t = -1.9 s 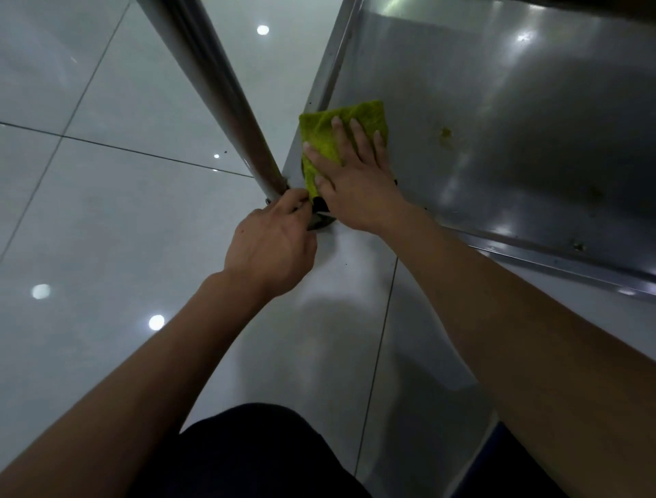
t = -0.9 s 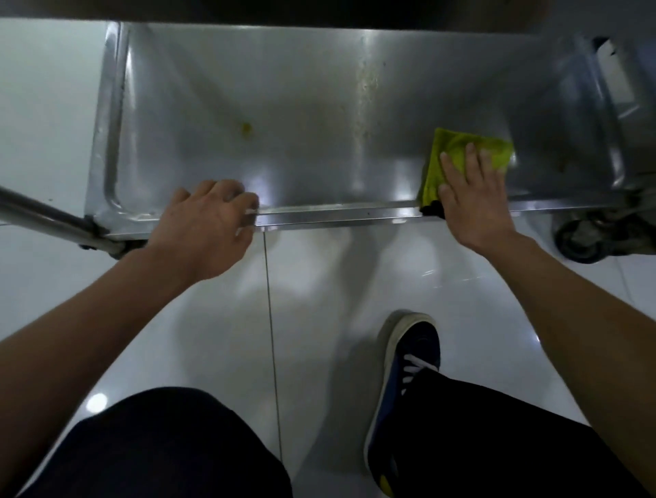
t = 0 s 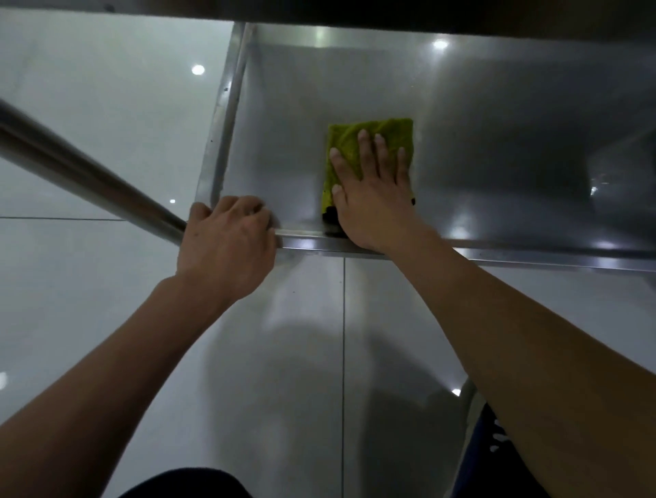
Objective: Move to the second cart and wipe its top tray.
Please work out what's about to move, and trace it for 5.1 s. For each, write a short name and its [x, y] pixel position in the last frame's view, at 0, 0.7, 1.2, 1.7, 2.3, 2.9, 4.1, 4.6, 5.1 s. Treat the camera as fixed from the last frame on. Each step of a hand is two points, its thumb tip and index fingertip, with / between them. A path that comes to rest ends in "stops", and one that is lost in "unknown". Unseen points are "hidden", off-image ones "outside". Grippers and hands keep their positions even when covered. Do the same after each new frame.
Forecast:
yellow-green cleaning cloth: [369, 169] [283, 146] [496, 168] [561, 164] [330, 133] [474, 190] [319, 220] [330, 225] [293, 218]
left hand: [272, 227]/[267, 232] [265, 237]/[259, 226] [357, 222]/[341, 222] [316, 203]/[304, 203] [307, 228]/[300, 188] [359, 233]/[347, 224] [249, 270]/[249, 255] [240, 277]/[239, 260] [209, 276]/[214, 266]
right hand: [338, 186]/[338, 149] [255, 167]/[250, 131] [469, 182]/[472, 146] [530, 167]/[539, 134] [300, 148]/[294, 118] [447, 202]/[448, 165] [286, 244]/[285, 227] [305, 250]/[300, 229] [266, 242]/[259, 222]

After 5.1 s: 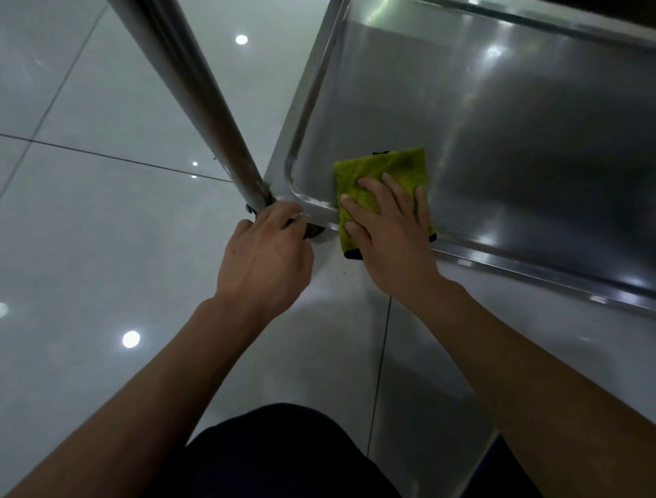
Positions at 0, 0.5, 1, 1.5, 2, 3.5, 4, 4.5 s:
yellow-green cleaning cloth: [383, 200] [332, 179] [351, 152] [566, 213] [616, 240] outside outside outside
left hand: [298, 241]/[298, 232] [272, 244]/[280, 238] [302, 227]/[307, 211] [511, 243]/[497, 241] [547, 268]/[515, 256] [629, 298]/[624, 284] [627, 284]/[608, 279] [638, 262]/[604, 257]
right hand: [353, 218]/[345, 198] [303, 200]/[292, 169] [321, 175]/[312, 139] [531, 225]/[535, 189] [593, 263]/[584, 225] outside outside outside

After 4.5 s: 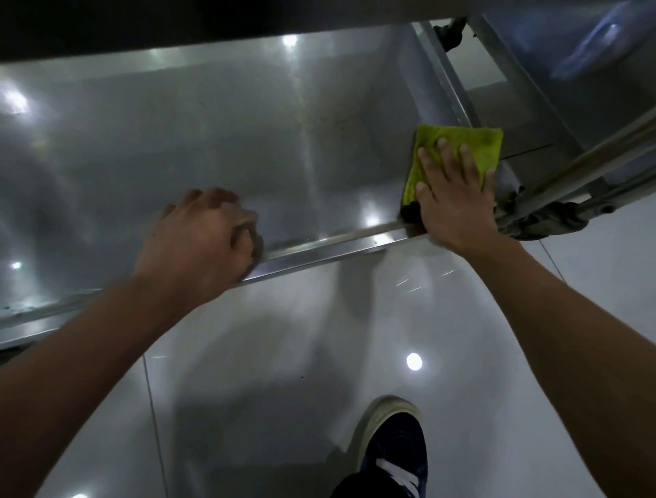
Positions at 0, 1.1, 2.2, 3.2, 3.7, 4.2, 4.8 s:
yellow-green cleaning cloth: [453, 171] [284, 135] [324, 120] [449, 177] [359, 228] [316, 269] [131, 382]
left hand: [245, 235]/[248, 236] [228, 219]/[222, 220] [212, 214]/[217, 216] [300, 260]/[294, 258] [287, 270]/[297, 256] [220, 298]/[234, 269] outside
right hand: [424, 184]/[427, 148] [259, 159]/[247, 128] [293, 135]/[287, 108] [422, 189]/[427, 157] [339, 273]/[330, 232] [345, 316]/[302, 276] [231, 395]/[99, 369]

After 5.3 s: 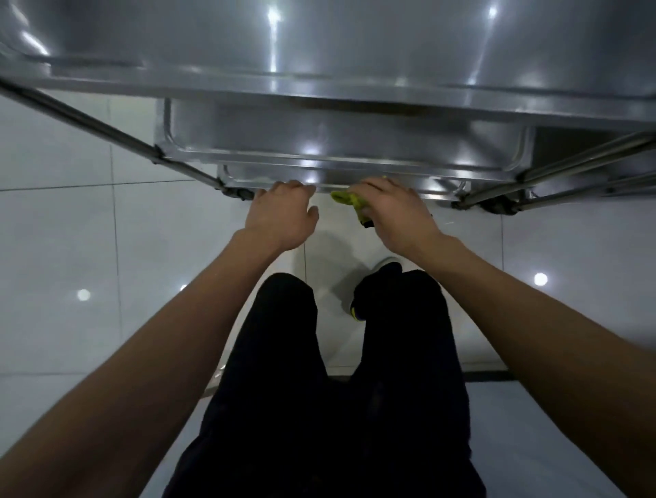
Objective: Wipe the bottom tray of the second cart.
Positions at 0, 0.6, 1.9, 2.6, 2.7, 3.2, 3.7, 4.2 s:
yellow-green cleaning cloth: [355, 205] [180, 242] outside outside outside outside outside outside
left hand: [313, 207]/[307, 194] [107, 267]/[110, 238] outside outside outside outside outside outside
right hand: [373, 212]/[350, 190] [202, 237]/[168, 220] outside outside outside outside outside outside

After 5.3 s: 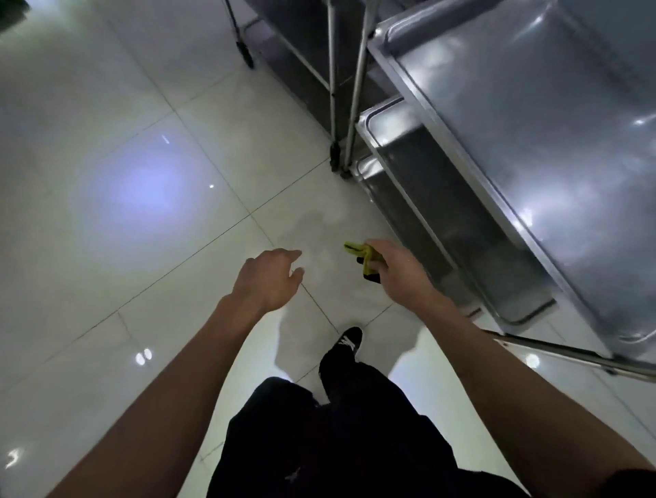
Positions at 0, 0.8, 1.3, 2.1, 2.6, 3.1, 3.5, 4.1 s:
yellow-green cleaning cloth: [365, 259] [320, 228] [308, 214] [362, 201] [381, 194] [380, 196] [369, 179] [374, 183]
left hand: [301, 266]/[299, 249] [285, 189]/[298, 185] [281, 185]/[294, 182] [340, 185]/[350, 180] [357, 179]/[365, 177] [351, 177]/[355, 175] [345, 175]/[354, 172] [355, 180]/[360, 178]
right hand: [375, 263]/[363, 248] [320, 240]/[319, 235] [308, 226]/[307, 221] [365, 201]/[369, 194] [370, 190]/[379, 186] [373, 190]/[385, 186] [360, 174]/[371, 167] [367, 179]/[377, 172]

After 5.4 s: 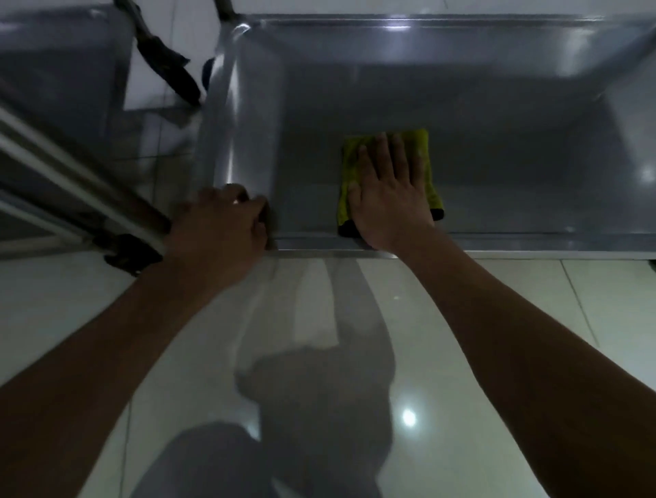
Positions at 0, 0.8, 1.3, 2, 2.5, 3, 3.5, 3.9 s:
yellow-green cleaning cloth: [388, 181] [317, 158] [506, 167] [475, 156] [264, 132] [323, 134] [507, 184] [495, 231]
left hand: [260, 220]/[258, 200] [271, 220]/[264, 205] [384, 210]/[376, 177] [300, 199]/[288, 175] [245, 217]/[244, 191] [270, 219]/[263, 205] [423, 236]/[415, 231] [419, 244]/[414, 232]
right hand: [355, 181]/[368, 145] [287, 165]/[287, 130] [479, 165]/[487, 136] [441, 148]/[453, 119] [230, 133]/[232, 102] [295, 132]/[297, 104] [475, 184]/[482, 153] [467, 233]/[473, 194]

